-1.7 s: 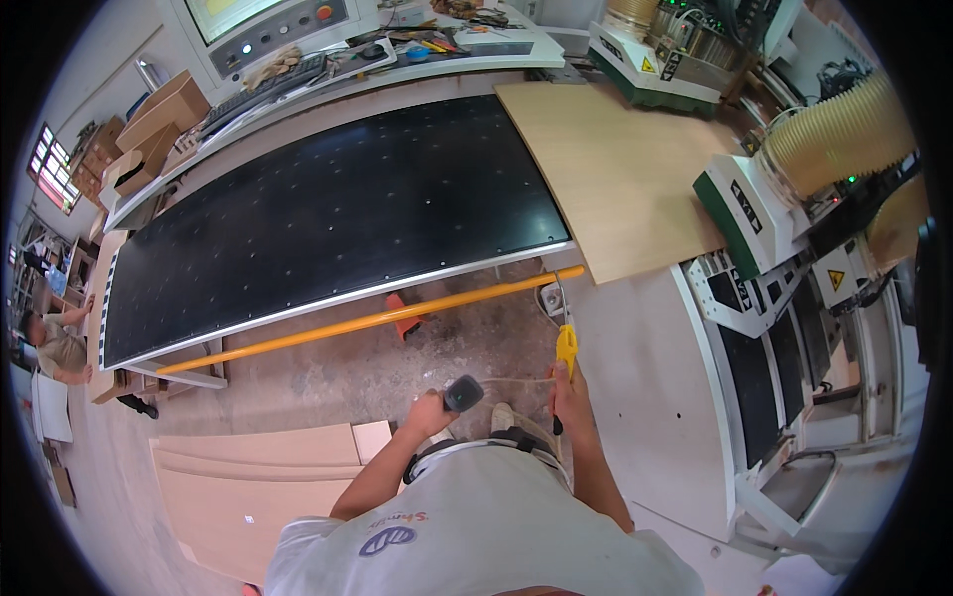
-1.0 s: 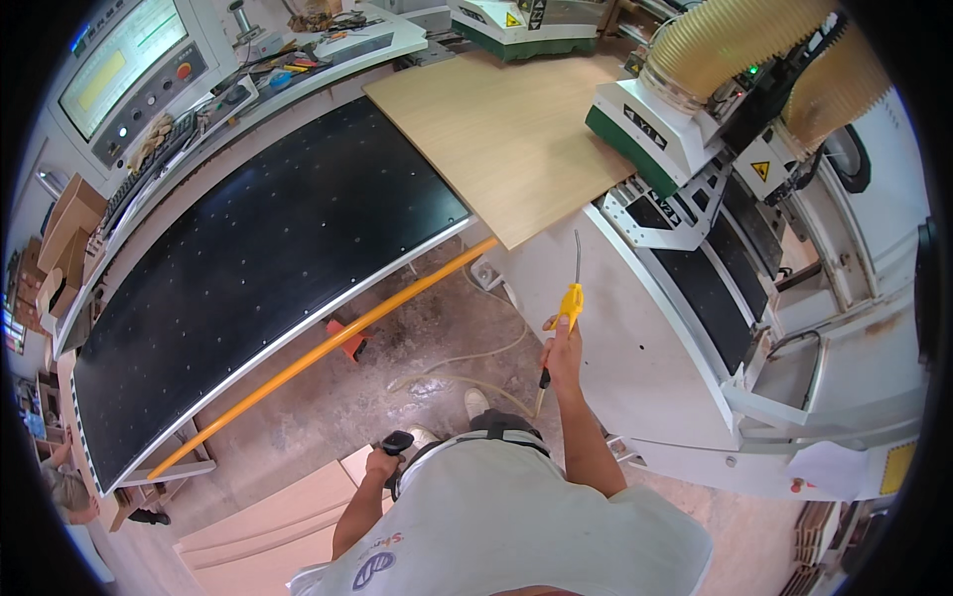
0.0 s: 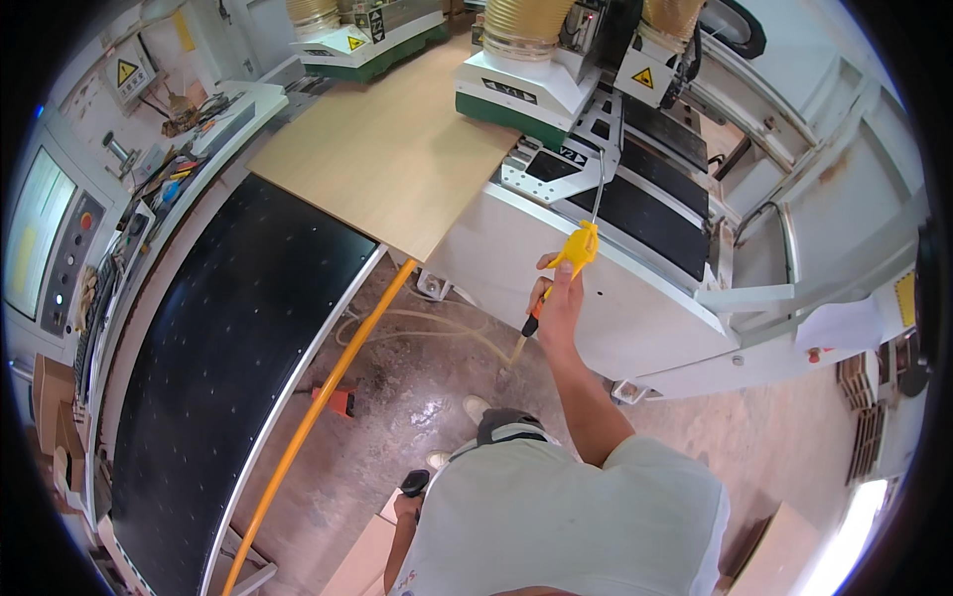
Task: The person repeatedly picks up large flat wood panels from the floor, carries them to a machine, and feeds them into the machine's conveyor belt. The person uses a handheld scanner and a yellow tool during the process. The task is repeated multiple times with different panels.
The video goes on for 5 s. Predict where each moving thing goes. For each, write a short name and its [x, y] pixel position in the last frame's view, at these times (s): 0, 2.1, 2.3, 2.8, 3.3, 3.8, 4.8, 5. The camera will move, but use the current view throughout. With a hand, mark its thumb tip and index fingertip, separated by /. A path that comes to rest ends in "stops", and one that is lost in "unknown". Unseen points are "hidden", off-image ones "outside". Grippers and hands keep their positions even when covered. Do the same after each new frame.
yellow air blow gun: [579, 247] [549, 269] [522, 270] [506, 272] [458, 331] [514, 279] stops
right hand: [570, 261]/[549, 262] [551, 278]/[538, 292] [524, 280]/[514, 297] [508, 283]/[500, 301] [468, 336]/[476, 360] [509, 292]/[510, 307] [509, 291]/[508, 305] [512, 287]/[511, 297]

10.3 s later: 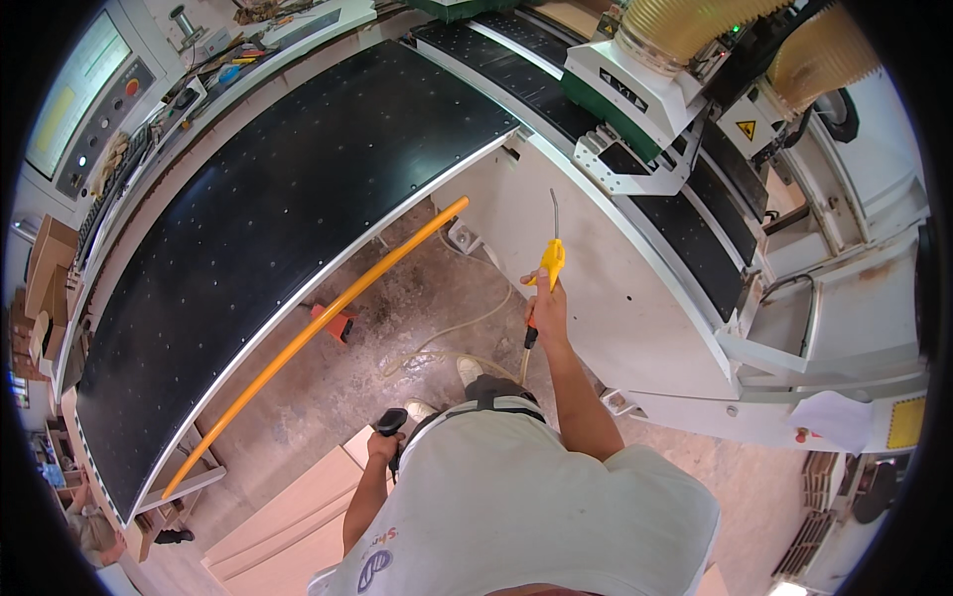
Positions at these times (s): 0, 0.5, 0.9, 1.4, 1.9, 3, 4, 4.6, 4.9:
yellow air blow gun: [552, 259] [553, 260] [552, 260] [551, 260] [551, 266] [565, 276] [528, 271] [547, 253] [557, 234]
black handheld barcode scanner: [390, 426] [391, 425] [391, 425] [392, 427] [391, 424] [381, 434] [366, 445] [367, 425] [361, 416]
left hand: [403, 435]/[394, 440] [405, 434]/[396, 438] [405, 434]/[394, 436] [405, 435]/[394, 439] [404, 435]/[395, 440] [393, 444]/[385, 447] [380, 455]/[369, 458] [378, 434]/[368, 437] [373, 425]/[364, 429]
right hand: [546, 269]/[531, 279] [546, 269]/[531, 281] [544, 270]/[530, 282] [544, 270]/[529, 281] [537, 277]/[529, 289] [554, 282]/[542, 293] [519, 279]/[506, 292] [538, 253]/[523, 265] [547, 234]/[530, 244]

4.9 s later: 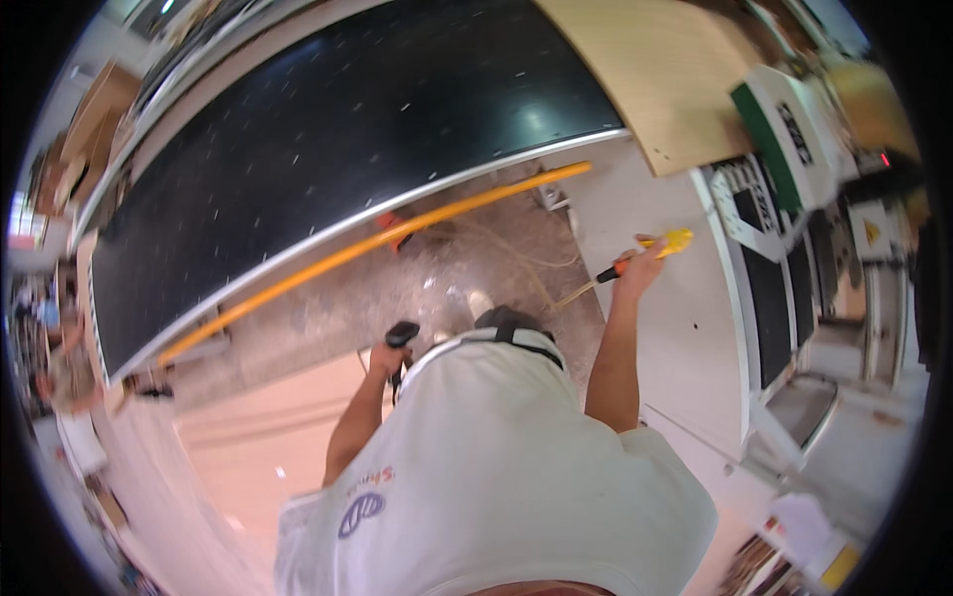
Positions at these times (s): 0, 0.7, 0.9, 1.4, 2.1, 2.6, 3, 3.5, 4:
yellow air blow gun: [670, 243] [637, 200] [624, 197] hidden hidden hidden hidden hidden hidden
black handheld barcode scanner: [401, 338] [384, 385] [381, 398] [383, 378] [380, 285] [332, 290] [254, 321] [234, 332] [230, 337]
large wood panel with barcode label: [663, 74] [663, 74] [663, 74] [663, 74] [469, 136] [396, 174] [337, 200] [262, 215] [242, 220]
left hand: [411, 352]/[398, 352] [394, 391]/[389, 396] [392, 403]/[388, 408] [401, 381]/[395, 389] [394, 275]/[394, 279] [335, 280]/[345, 285] [255, 307]/[269, 307] [231, 324]/[242, 322] [224, 327]/[236, 325]
right hand: [662, 239]/[640, 239] [628, 191]/[620, 191] [613, 188]/[605, 174] [551, 182]/[541, 175] [675, 206]/[675, 206] [603, 149]/[616, 137] [542, 137]/[531, 110] outside outside

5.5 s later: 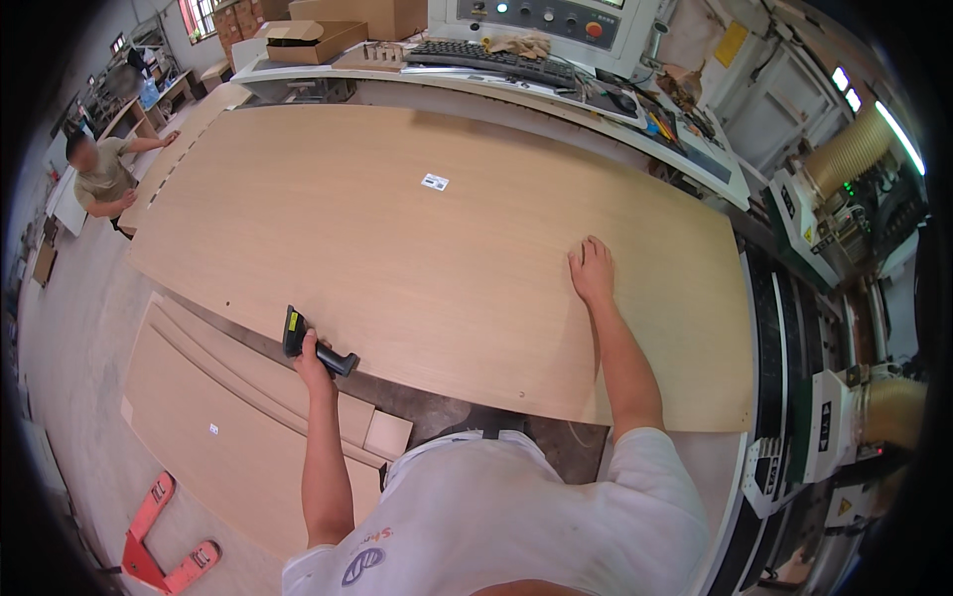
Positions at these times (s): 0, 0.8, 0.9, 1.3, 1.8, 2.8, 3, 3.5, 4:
black handheld barcode scanner: [305, 340] [311, 372] [315, 378] [319, 387] [306, 373] [520, 383] [505, 362] [515, 192] [536, 117]
large wood panel with barcode label: [432, 246] [400, 265] [401, 267] [392, 268] [401, 253] [439, 266] [418, 268] [438, 188] [489, 109]
left hand: [309, 329]/[317, 337] [318, 363]/[326, 373] [320, 368]/[324, 376] [328, 381]/[326, 385] [311, 367]/[323, 374] [513, 373]/[514, 376] [503, 352]/[503, 357] [512, 189]/[512, 192] [534, 114]/[533, 118]
right hand: [573, 255]/[586, 242] [559, 237]/[568, 219] [552, 202]/[562, 188] [506, 131]/[519, 126] [492, 117]/[515, 125] [359, 131]/[364, 131] [339, 161]/[341, 162] [377, 137]/[376, 141] [447, 81]/[445, 84]

